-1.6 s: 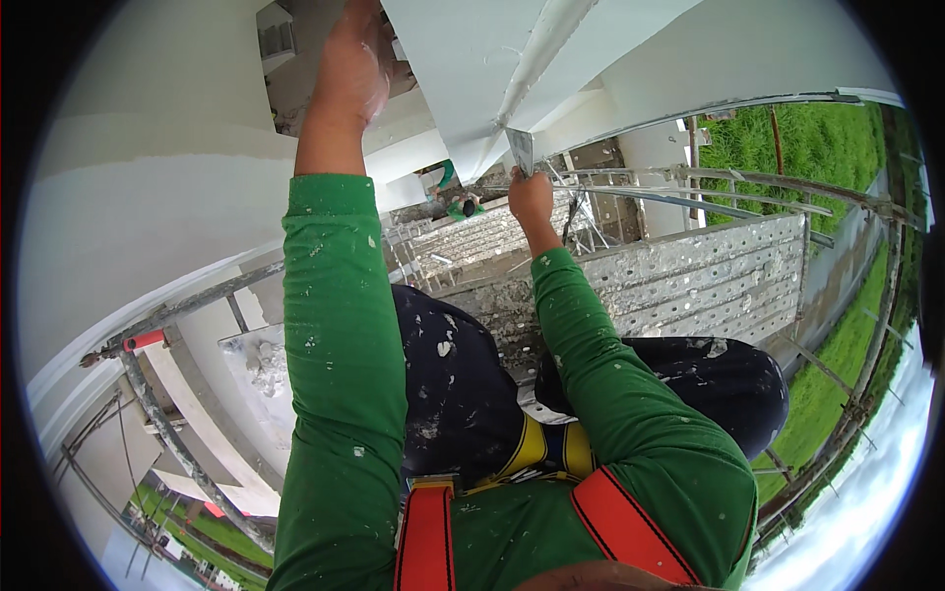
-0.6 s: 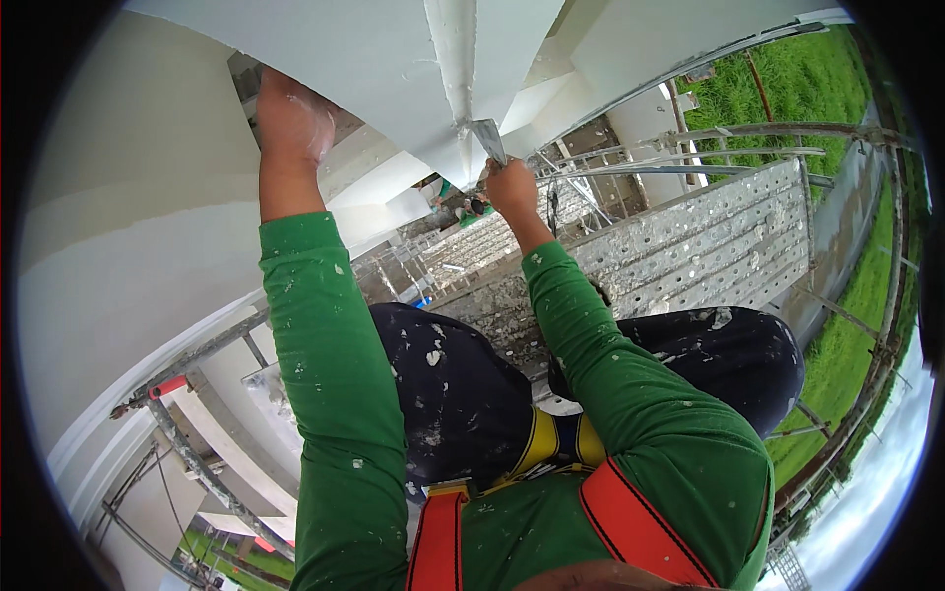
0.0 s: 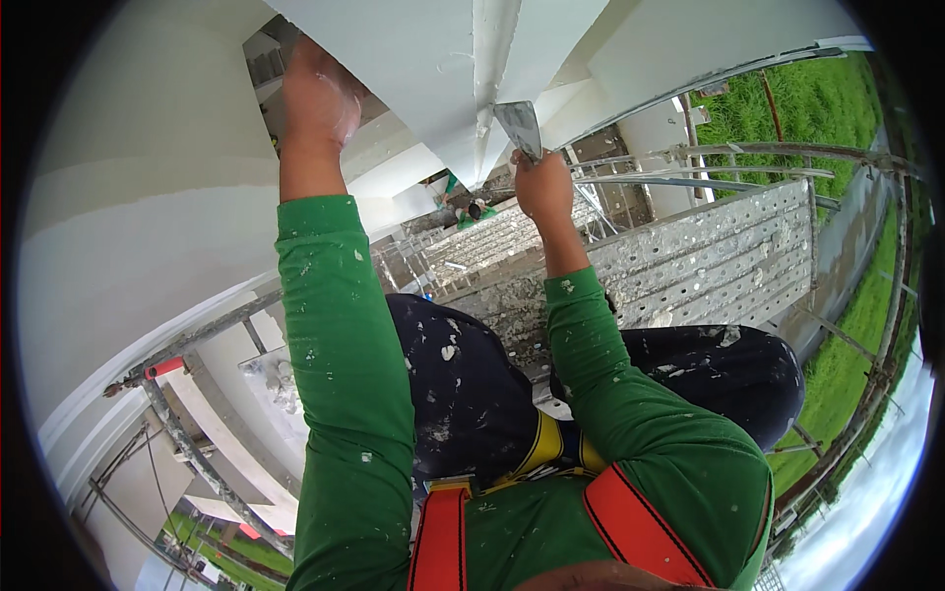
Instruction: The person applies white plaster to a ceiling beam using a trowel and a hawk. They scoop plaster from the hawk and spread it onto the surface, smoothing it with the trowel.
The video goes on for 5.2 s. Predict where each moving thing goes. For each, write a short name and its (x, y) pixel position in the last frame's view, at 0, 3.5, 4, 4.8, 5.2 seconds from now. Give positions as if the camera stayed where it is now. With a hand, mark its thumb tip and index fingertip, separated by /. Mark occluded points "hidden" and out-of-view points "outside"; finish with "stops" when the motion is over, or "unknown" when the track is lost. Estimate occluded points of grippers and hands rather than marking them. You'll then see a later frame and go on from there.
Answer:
wide putty knife: (521, 131) (500, 163) (610, 176) (494, 179) (485, 167)
right hand: (520, 154)/(528, 160) (499, 177)/(505, 184) (596, 173)/(596, 177) (494, 188)/(500, 185) (488, 187)/(496, 182)

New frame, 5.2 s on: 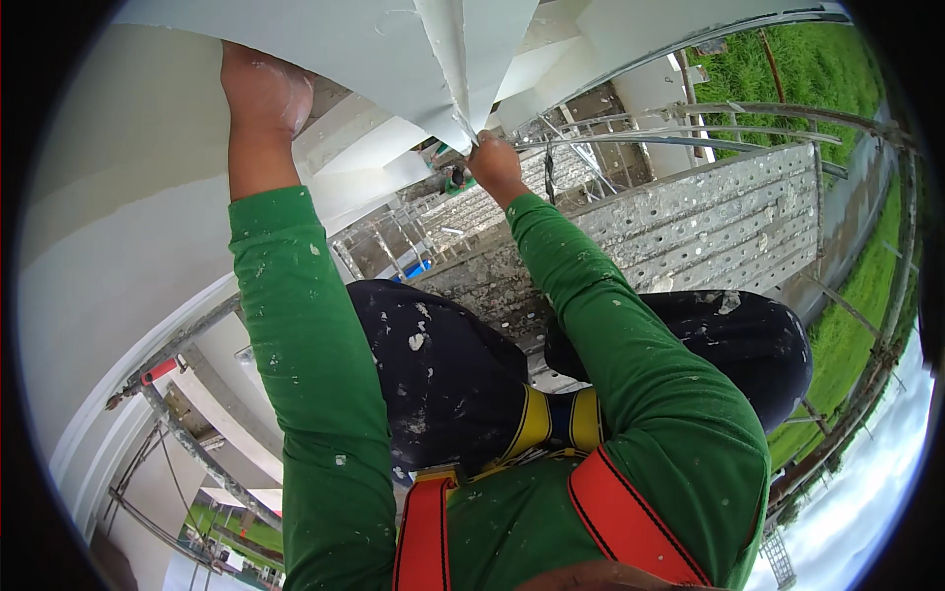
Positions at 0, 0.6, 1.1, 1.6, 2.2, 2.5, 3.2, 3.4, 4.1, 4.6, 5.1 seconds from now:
wide putty knife: (467, 130) (469, 133) (471, 125) (474, 123) (471, 123) (473, 118) (474, 121) (477, 117) (479, 118) (489, 114) (478, 116)
right hand: (471, 151)/(480, 145) (477, 155)/(483, 147) (485, 147)/(488, 140) (484, 146)/(487, 140) (481, 144)/(483, 139) (482, 134)/(484, 135) (486, 142)/(489, 138) (491, 140)/(494, 133) stops

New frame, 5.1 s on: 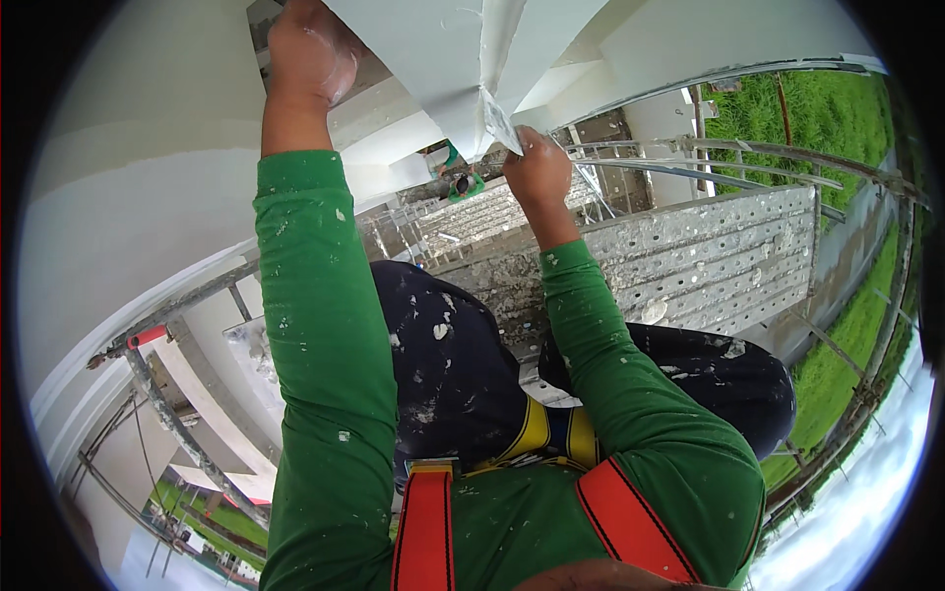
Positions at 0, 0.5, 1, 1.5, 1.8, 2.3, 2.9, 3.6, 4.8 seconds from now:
wide putty knife: (503, 126) (512, 120) (524, 123) (507, 125) (518, 130) (507, 132) (523, 129) (492, 171) (487, 107)
right hand: (518, 149)/(519, 139) (517, 142)/(520, 136) (499, 124)/(497, 121) (488, 133)/(490, 134) (503, 138)/(506, 138) (495, 142)/(495, 140) (494, 138)/(490, 136) (490, 188)/(501, 198) (490, 195)/(490, 188)

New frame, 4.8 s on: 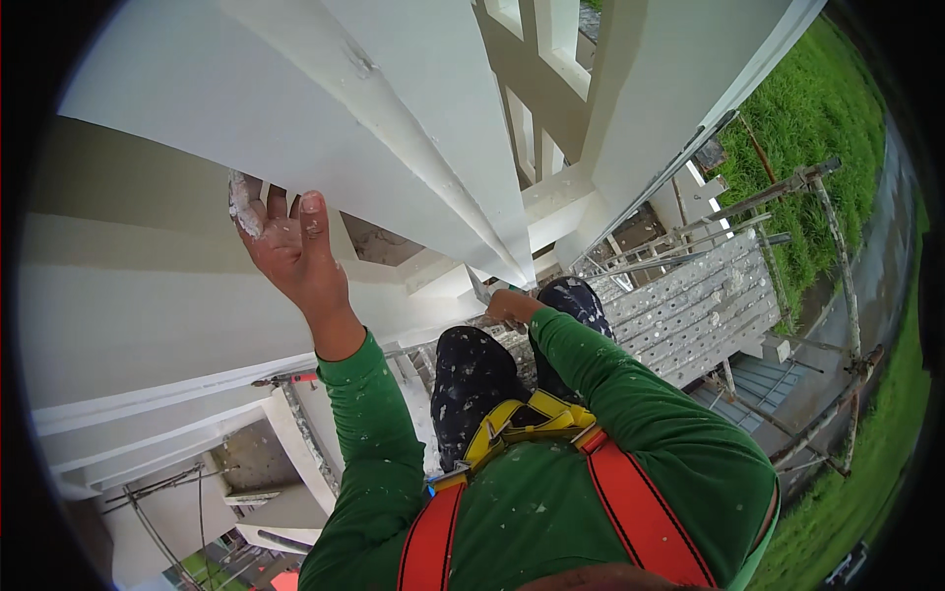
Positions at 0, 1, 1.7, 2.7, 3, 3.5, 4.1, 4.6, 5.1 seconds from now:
wide putty knife: (480, 287) (669, 387) hidden (565, 317) (710, 289) (683, 296) (700, 346) (715, 304) (623, 371)
right hand: (492, 329)/(492, 326) (665, 420)/(671, 432) (517, 291)/(537, 306) (577, 359)/(602, 359) (704, 328)/(712, 337) (683, 349)/(694, 355) (686, 400)/(686, 392) (714, 350)/(716, 349) (611, 307)/(622, 294)

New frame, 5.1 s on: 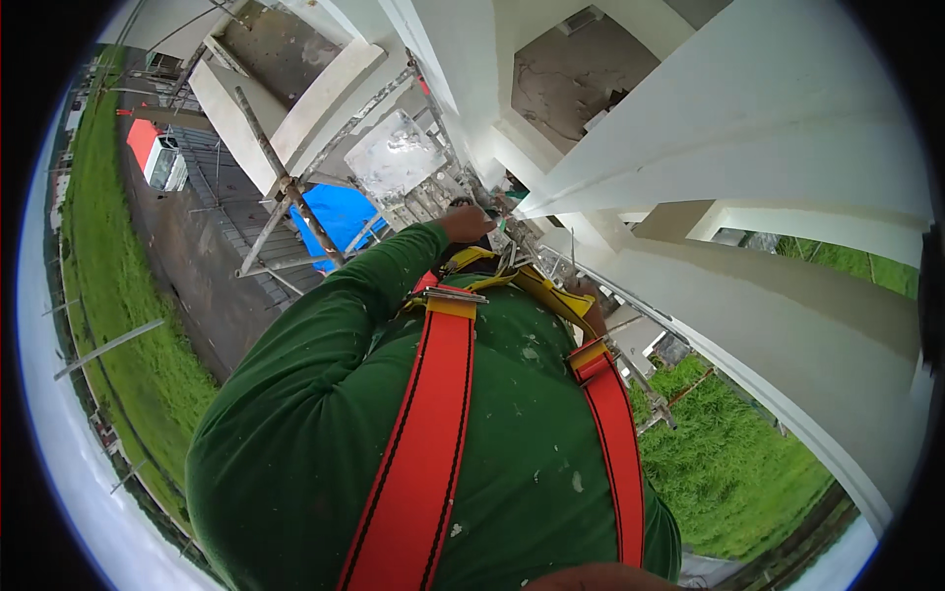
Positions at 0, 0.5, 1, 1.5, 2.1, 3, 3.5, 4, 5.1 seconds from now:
wide putty knife: (530, 297) (462, 186) (358, 229) (370, 242) (372, 214) (356, 187) (358, 185) (350, 190) (338, 201)
small metal scraper: hidden hidden hidden (386, 189) (386, 189) (373, 174) (347, 195) (345, 198) (361, 167)
left hand: (492, 234)/(477, 228) (468, 193)/(481, 202) (379, 239)/(379, 243) (382, 248)/(382, 257) (377, 225)/(384, 226) (369, 196)/(373, 202) (374, 200)/(374, 207) (370, 201)/(359, 206) (358, 208)/(358, 212)
right hand: (564, 284)/(571, 290) (476, 196)/(467, 205) (484, 244)/(507, 238) (447, 194)/(457, 194) (408, 207)/(412, 210) (379, 178)/(374, 173) (354, 198)/(351, 195) (356, 198)/(351, 194) (371, 174)/(368, 169)

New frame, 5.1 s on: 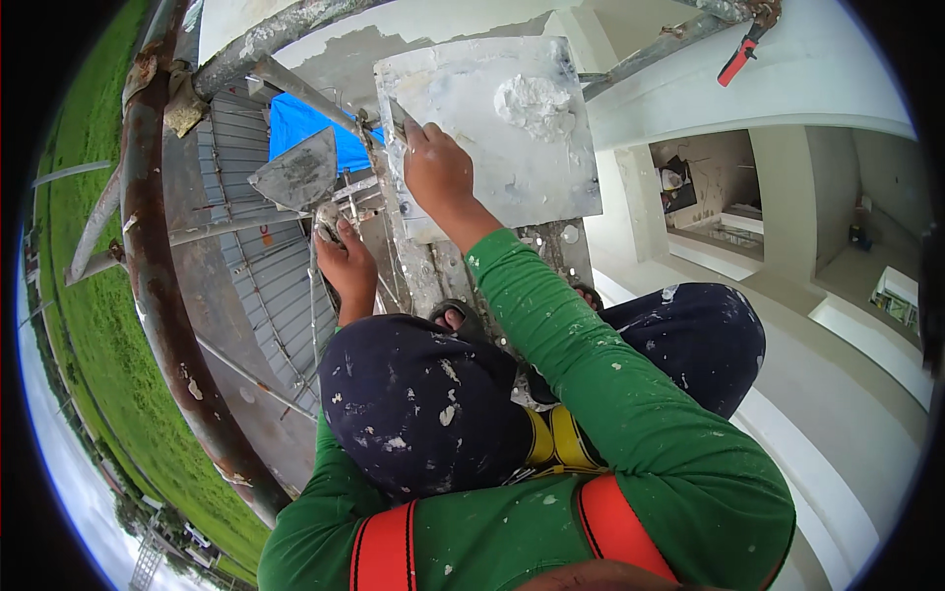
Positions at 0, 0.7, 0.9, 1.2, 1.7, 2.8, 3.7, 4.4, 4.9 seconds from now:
wide putty knife: (301, 177) (333, 168) (343, 159) (342, 157) (351, 160) (394, 150) (368, 167) (377, 163) (387, 151)
small metal scraper: (402, 120) (487, 125) (503, 132) (501, 105) (504, 130) (440, 94) (510, 112) (504, 105) (475, 138)
left hand: (342, 222)/(339, 228) (360, 218)/(355, 228) (369, 210)/(365, 221) (367, 210)/(360, 226) (373, 206)/(370, 224) (388, 202)/(403, 209) (333, 218)/(350, 216) (343, 220)/(359, 217) (351, 203)/(357, 218)
right hand: (417, 152)/(416, 131) (492, 141)/(493, 140) (494, 146)/(496, 139) (500, 126)/(501, 122) (491, 148)/(490, 146) (450, 125)/(453, 117) (522, 105)/(526, 101) (503, 122)/(512, 123) (480, 143)/(495, 143)

